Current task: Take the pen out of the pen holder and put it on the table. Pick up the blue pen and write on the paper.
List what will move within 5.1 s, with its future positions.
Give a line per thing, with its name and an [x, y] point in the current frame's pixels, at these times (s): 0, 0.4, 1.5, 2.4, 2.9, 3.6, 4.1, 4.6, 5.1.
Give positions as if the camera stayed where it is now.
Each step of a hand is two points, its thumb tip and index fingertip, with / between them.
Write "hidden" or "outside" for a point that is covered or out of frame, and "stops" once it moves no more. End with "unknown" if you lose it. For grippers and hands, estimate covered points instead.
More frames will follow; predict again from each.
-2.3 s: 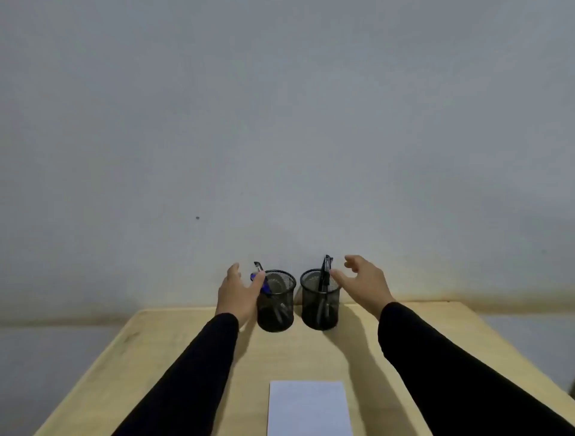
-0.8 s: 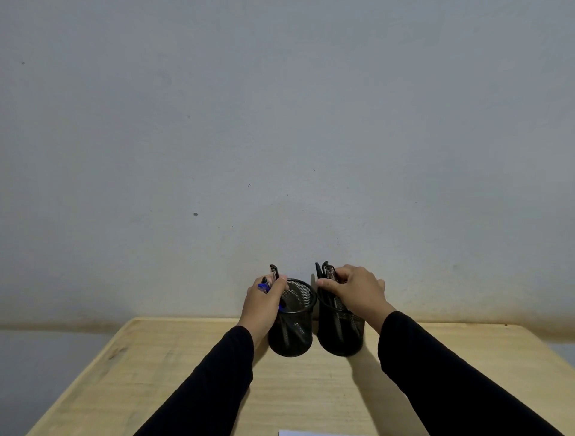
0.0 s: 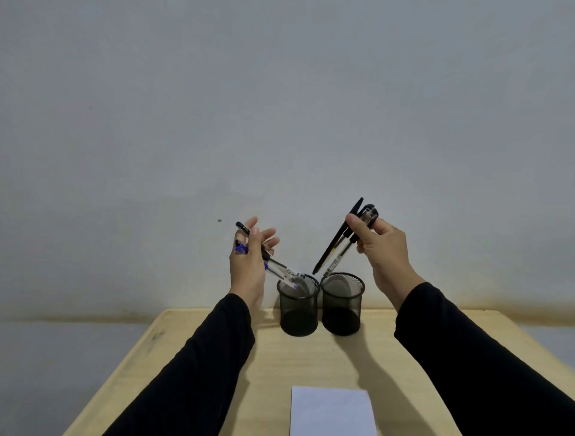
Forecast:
blue gel pen: [267, 268] [267, 352] [285, 360] [297, 324] [336, 371] [358, 414] outside [360, 367] [331, 398]
black gel pen with white label: hidden [271, 350] [264, 386] stops
black gel pen with yellowish refill: hidden [271, 343] [271, 375] stops
black gel pen with dark clear barrel: [350, 242] [342, 343] hidden hidden hidden [348, 368] stops
black gel pen with white label: [347, 243] [340, 342] [331, 369] stops
slim all-black pen: [338, 236] [335, 337] [311, 349] stops
folded white paper: [332, 414] [332, 414] [332, 414] [332, 414] [332, 414] [332, 414] outside outside outside
clear pen cap with blue clip: [242, 248] [240, 336] [255, 346] [262, 330] [278, 384] [244, 429] [238, 432] [231, 435] hidden
left hand: [253, 228]/[259, 218] [257, 313]/[244, 304] [256, 338]/[257, 339] [270, 330]/[278, 326] [301, 379]/[305, 378] [252, 420]/[257, 416] outside/[286, 416] outside outside
right hand: [347, 215]/[350, 224] [348, 317]/[352, 328] [327, 342]/[333, 332] [304, 317]/[301, 314] [313, 367]/[297, 373] [330, 404]/[313, 410] outside [321, 376]/[315, 374] [303, 418]/[298, 434]

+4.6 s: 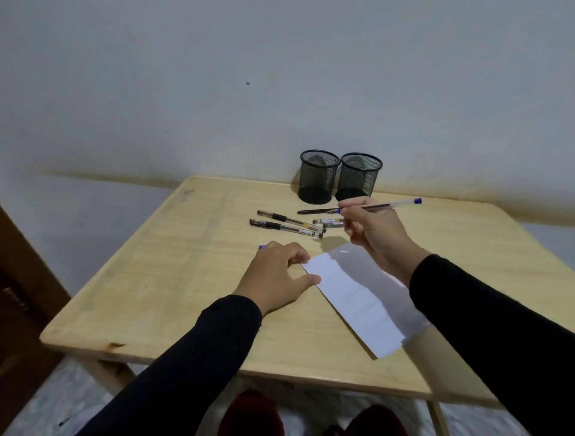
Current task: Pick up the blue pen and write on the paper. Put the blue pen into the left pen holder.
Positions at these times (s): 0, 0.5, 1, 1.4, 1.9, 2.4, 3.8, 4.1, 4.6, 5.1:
blue gel pen: [376, 208] [344, 235] [338, 237] [340, 237] [340, 236] [356, 231] [365, 206] [363, 214] [352, 200] [347, 119]
folded white paper: [366, 298] [351, 292] stops
clear pen cap with blue clip: [263, 247] hidden hidden hidden hidden [272, 246] [314, 213] [314, 216] [324, 162] [349, 83]
left hand: [321, 277]/[312, 257] [315, 271]/[303, 259] [316, 270]/[303, 258] [317, 270]/[304, 259] [316, 269]/[303, 258] [279, 241]/[277, 227] [323, 208]/[331, 206] [326, 214]/[331, 210] [327, 170]/[325, 154] [326, 152]/[299, 133]
right hand: [341, 211]/[337, 208] [321, 244]/[315, 253] [315, 248]/[311, 256] [318, 246]/[314, 252] [319, 245]/[315, 252] [332, 234]/[328, 246] [348, 201]/[351, 205] [351, 211]/[348, 215] [347, 195]/[344, 194] [343, 111]/[345, 114]

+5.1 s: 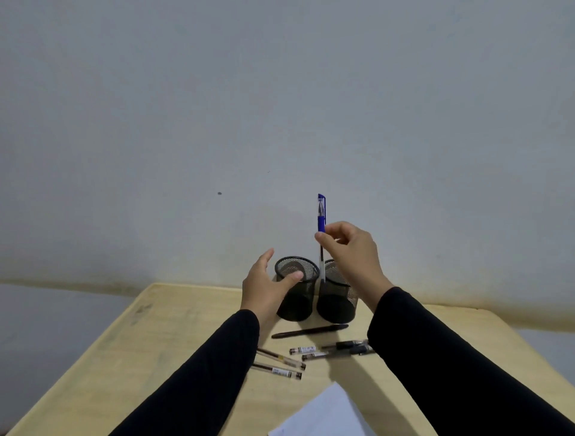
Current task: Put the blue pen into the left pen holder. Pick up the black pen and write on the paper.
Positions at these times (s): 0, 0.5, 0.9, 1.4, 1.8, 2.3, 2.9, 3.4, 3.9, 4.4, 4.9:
blue gel pen: [322, 238] [295, 263] [284, 275] [286, 280] stops
black gel pen with white label: [271, 369] [271, 369] [271, 369] [252, 366] [255, 343] [337, 357] [479, 353] [382, 382] [346, 386] [338, 405] [346, 422]
clear pen cap with blue clip: [322, 205] [296, 240] [280, 252] stops
clear pen cap with black clip: hidden hidden hidden [222, 365] [218, 354] [271, 390] [173, 368] [235, 421] [227, 435] outside outside
left hand: [302, 270]/[272, 244] [308, 285]/[277, 259] [297, 289]/[265, 261] [242, 361]/[243, 348] [240, 347]/[243, 345] [291, 359]/[296, 354] [205, 342]/[207, 333] [248, 389]/[253, 391] outside/[285, 407] [295, 435]/[280, 403] outside/[283, 428]
right hand: [317, 231]/[319, 233] [288, 262]/[293, 263] [287, 263]/[291, 257] [259, 359]/[265, 352] [268, 339]/[272, 339] [313, 345]/[301, 352] [427, 326]/[417, 336] [355, 365]/[334, 359] [315, 395]/[308, 394] [312, 413]/[304, 427] [317, 430]/outside

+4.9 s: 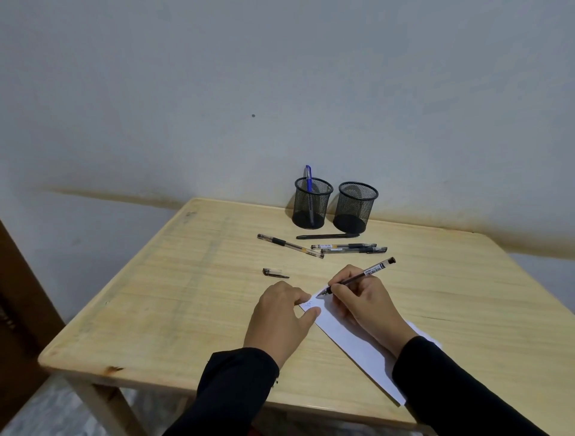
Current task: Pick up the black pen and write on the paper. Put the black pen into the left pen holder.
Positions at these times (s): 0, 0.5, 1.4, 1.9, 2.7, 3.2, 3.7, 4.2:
black gel pen with white label: [357, 277] [355, 277] [367, 270] [360, 244] [365, 237] [337, 223] [339, 180] [316, 171]
clear pen cap with black clip: [275, 273] [275, 273] [275, 273] [293, 257] [318, 239] [301, 203] [328, 142] [317, 145]
left hand: [318, 298]/[309, 284] [318, 299]/[310, 284] [312, 291]/[305, 281] [285, 258]/[290, 255] [321, 244]/[327, 239] [295, 205]/[299, 193] [317, 156]/[314, 146] [316, 190]/[298, 175]
right hand: [334, 284]/[330, 291] [335, 286]/[330, 294] [344, 273]/[341, 282] [344, 242]/[343, 247] [348, 234]/[352, 242] [368, 225]/[340, 222] [333, 170]/[329, 167] [314, 165]/[317, 165]

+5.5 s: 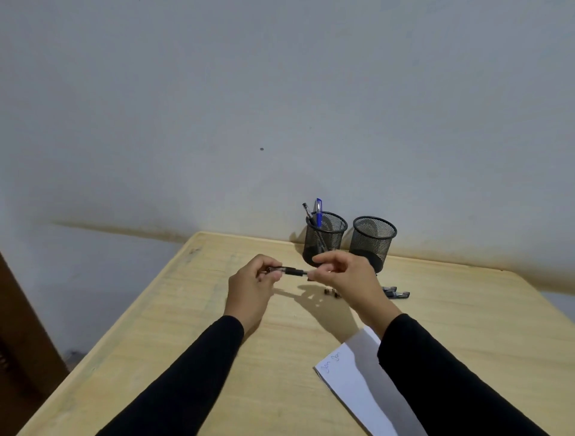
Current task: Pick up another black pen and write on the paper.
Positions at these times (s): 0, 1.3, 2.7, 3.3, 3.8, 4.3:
black gel pen with yellowish refill: [304, 272] [400, 311] [383, 326] [386, 327] [407, 314] [388, 288]
clear pen cap with black clip: [274, 269] [288, 321] [287, 321] [287, 321] [287, 317] [322, 294]
left hand: [279, 272]/[284, 270] [285, 321]/[288, 310] [347, 371]/[337, 341] [347, 369]/[335, 340] [284, 316]/[281, 306] [317, 296]/[324, 293]
right hand: [308, 274]/[312, 261] [375, 305]/[365, 300] [358, 338]/[356, 349] [360, 334]/[355, 347] [374, 309]/[374, 325] [368, 285]/[371, 293]

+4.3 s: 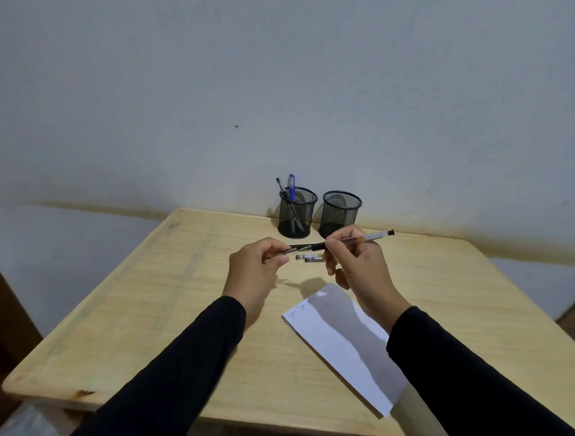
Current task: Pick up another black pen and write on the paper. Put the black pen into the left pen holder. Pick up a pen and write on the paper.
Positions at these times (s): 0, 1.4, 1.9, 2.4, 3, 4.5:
black gel pen with yellowish refill: [343, 242] [319, 237] [309, 163] [298, 195] [303, 202] [303, 202]
black gel pen with dark clear barrel: [335, 259] [335, 259] [335, 259] [335, 259] [341, 257] [322, 233]
clear pen cap with black clip: [287, 251] [299, 200] [313, 139] [298, 178] [306, 181] [306, 181]
left hand: [284, 254]/[290, 251] [296, 201]/[299, 189] [302, 196]/[273, 186] [302, 198]/[281, 189] [331, 254]/[334, 246] [285, 215]/[286, 213]
right hand: [326, 240]/[328, 246] [312, 227]/[314, 226] [306, 158]/[309, 158] [300, 184]/[305, 185] [367, 253]/[367, 247] [344, 244]/[329, 225]

